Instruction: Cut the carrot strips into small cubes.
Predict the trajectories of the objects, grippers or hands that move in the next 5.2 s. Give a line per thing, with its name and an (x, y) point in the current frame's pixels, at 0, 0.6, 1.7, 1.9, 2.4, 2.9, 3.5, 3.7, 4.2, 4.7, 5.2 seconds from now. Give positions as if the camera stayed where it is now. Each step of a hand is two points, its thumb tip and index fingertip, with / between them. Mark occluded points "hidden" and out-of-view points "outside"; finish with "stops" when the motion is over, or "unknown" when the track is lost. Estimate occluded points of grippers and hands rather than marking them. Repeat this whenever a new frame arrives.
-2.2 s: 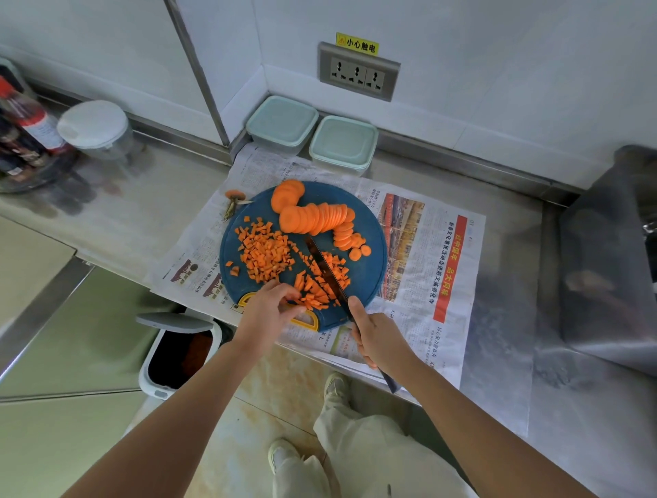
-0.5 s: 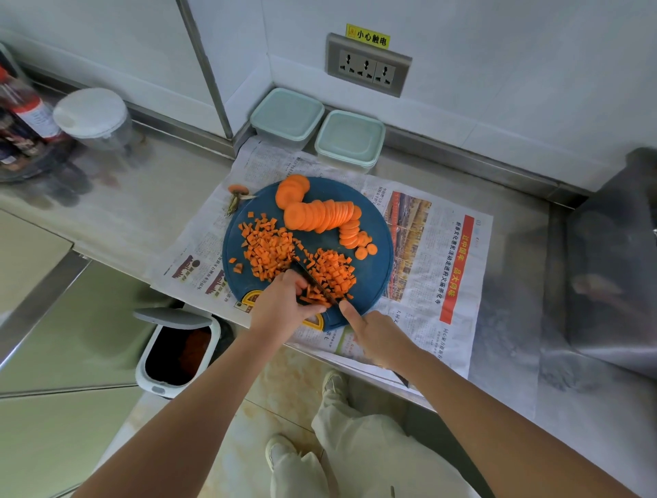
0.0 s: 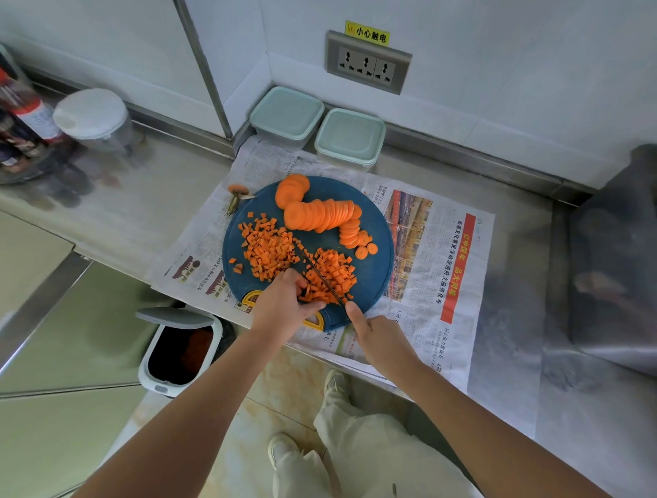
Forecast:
left hand: (323, 301)/(301, 286) (323, 300)/(301, 283) (319, 296)/(305, 290) (320, 294)/(305, 289) (313, 301)/(301, 287) (307, 295)/(304, 292) (309, 292)/(300, 296) (306, 289)/(299, 293) (307, 271)/(291, 275) (301, 310)/(290, 300) (291, 277)/(291, 276)
right hand: (346, 309)/(355, 333) (370, 315)/(366, 275) (337, 319)/(352, 359) (353, 336)/(362, 326) (344, 303)/(349, 345) (339, 308)/(357, 352) (347, 319)/(354, 308) (337, 305)/(353, 344) (345, 305)/(361, 346) stops

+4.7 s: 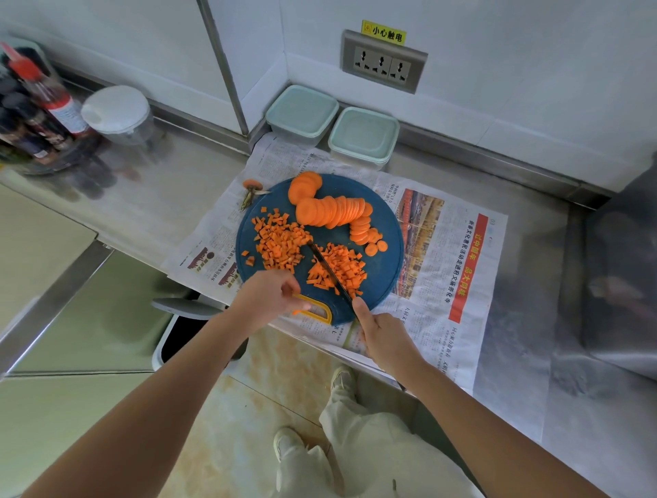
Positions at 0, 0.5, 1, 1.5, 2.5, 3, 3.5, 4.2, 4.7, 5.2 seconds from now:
black kitchen knife: (350, 300) (349, 300) (343, 307) (335, 308) (373, 305) (355, 296) (332, 282) (329, 277) (336, 278) (345, 244)
batch of chopped carrot strips and cubes: (338, 270) (338, 270) (338, 270) (338, 270) (338, 270) (331, 268) (314, 261) (303, 261) (313, 287) (304, 262)
left hand: (310, 303)/(299, 293) (301, 271)/(301, 270) (312, 274)/(308, 276) (312, 279)/(308, 277) (343, 293)/(327, 252) (333, 307)/(284, 241) (335, 295)/(287, 234) (282, 263)/(264, 234) (329, 223)/(324, 188) (275, 204)/(272, 163)
right hand: (354, 300)/(368, 343) (355, 301)/(369, 345) (346, 305)/(354, 345) (352, 319)/(360, 330) (373, 369)/(390, 321) (351, 306)/(354, 339) (335, 308)/(347, 302) (335, 286)/(332, 307) (343, 249)/(334, 288) (343, 249)/(370, 279)

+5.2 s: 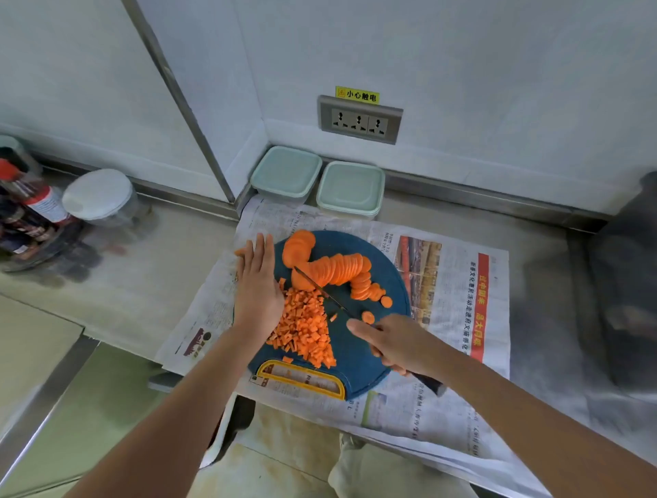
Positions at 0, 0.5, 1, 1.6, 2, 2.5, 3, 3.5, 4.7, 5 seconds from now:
black kitchen knife: (350, 315) (364, 319) (392, 280) (384, 269) (385, 275) (383, 275) (382, 279) (384, 281) (420, 314) (408, 289)
small stack of carrot slices: (298, 247) (298, 247) (299, 247) (300, 248) (299, 248) (287, 250) (292, 266) (299, 273) (296, 266) (293, 275)
left hand: (271, 274)/(263, 234) (343, 343)/(357, 287) (280, 268)/(291, 245) (298, 267)/(309, 236) (293, 268)/(309, 225) (292, 260)/(288, 239) (314, 284)/(299, 250) (320, 290)/(306, 259) (322, 272)/(310, 252) (321, 293)/(309, 264)
right hand: (349, 321)/(382, 352) (368, 325)/(387, 323) (399, 296)/(417, 311) (386, 285)/(403, 302) (385, 291)/(409, 308) (382, 292)/(407, 308) (379, 294)/(406, 311) (382, 297)/(409, 314) (430, 315)/(476, 323) (415, 288)/(452, 293)

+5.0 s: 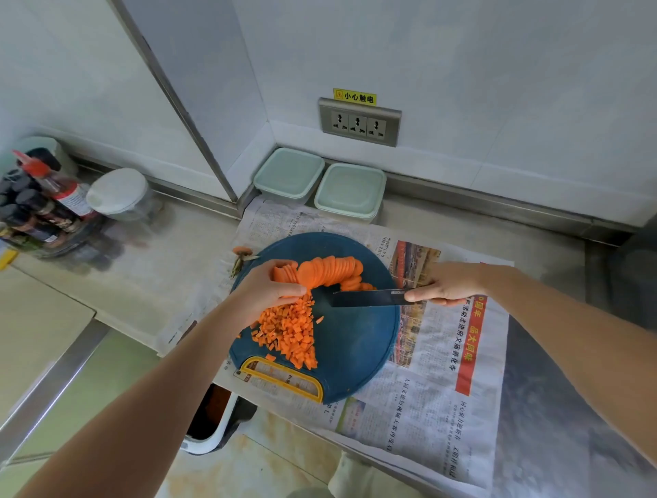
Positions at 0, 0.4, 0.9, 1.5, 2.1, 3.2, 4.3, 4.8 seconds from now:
black kitchen knife: (395, 297) (377, 278) (364, 272) (393, 319) (381, 343) (385, 350) (386, 345) (386, 353)
small stack of carrot slices: (284, 275) (280, 273) (283, 266) (337, 311) (349, 330) stops
left hand: (305, 295)/(299, 265) (300, 285)/(298, 260) (303, 275)/(300, 253) (350, 332)/(332, 301) (357, 343)/(337, 302) (357, 347)/(350, 333) (363, 346)/(354, 325) (359, 347)/(353, 326)
right hand: (401, 296)/(442, 304) (380, 272)/(424, 279) (362, 267)/(407, 275) (401, 318)/(425, 354) (387, 347)/(403, 387) (391, 359)/(405, 397) (391, 344)/(412, 389) (395, 358)/(414, 400)

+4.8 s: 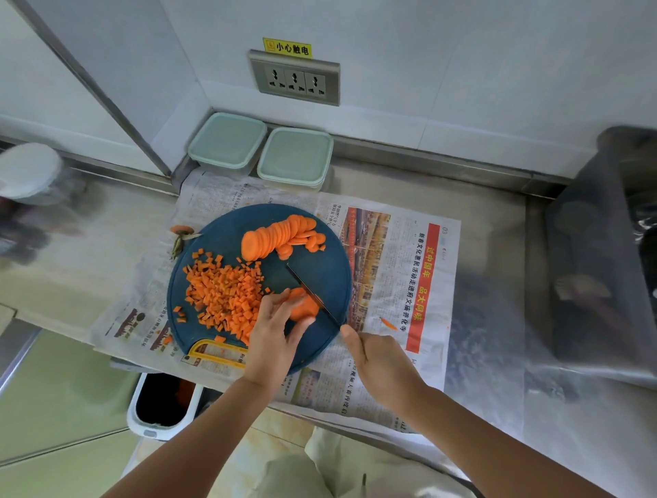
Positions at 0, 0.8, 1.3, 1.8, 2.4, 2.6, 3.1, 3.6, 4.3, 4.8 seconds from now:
black kitchen knife: (335, 322) (331, 316) (335, 320) (328, 318) (327, 311) (334, 309) (329, 321) (322, 318) stops
right hand: (343, 327)/(363, 365) (339, 307)/(356, 348) (344, 320)/(364, 363) (337, 323)/(355, 363) (330, 304)/(347, 342) (339, 304)/(356, 344) (338, 320)/(358, 363) (326, 325)/(343, 362) (328, 303)/(346, 343) (333, 314)/(351, 358)

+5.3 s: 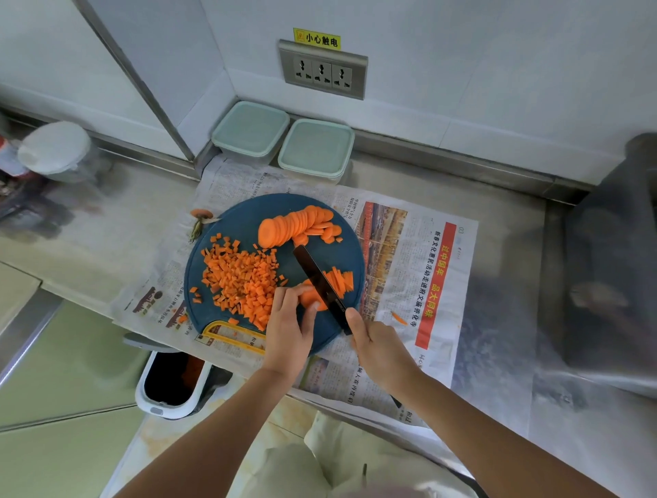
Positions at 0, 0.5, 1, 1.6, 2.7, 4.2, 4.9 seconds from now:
black kitchen knife: (338, 309) (329, 306) (336, 305) (334, 312) (324, 304) (330, 308) (323, 303)
left hand: (314, 304)/(312, 292) (313, 305)/(311, 291) (315, 304)/(311, 289) (313, 304)/(307, 289) (313, 304)/(308, 291) (307, 291)/(301, 313) (291, 297)/(294, 281)
right hand: (345, 311)/(359, 352) (334, 311)/(347, 352) (338, 293)/(349, 331) (343, 312)/(356, 356) (343, 321)/(343, 314) (337, 309)/(346, 351) (341, 317)/(337, 319)

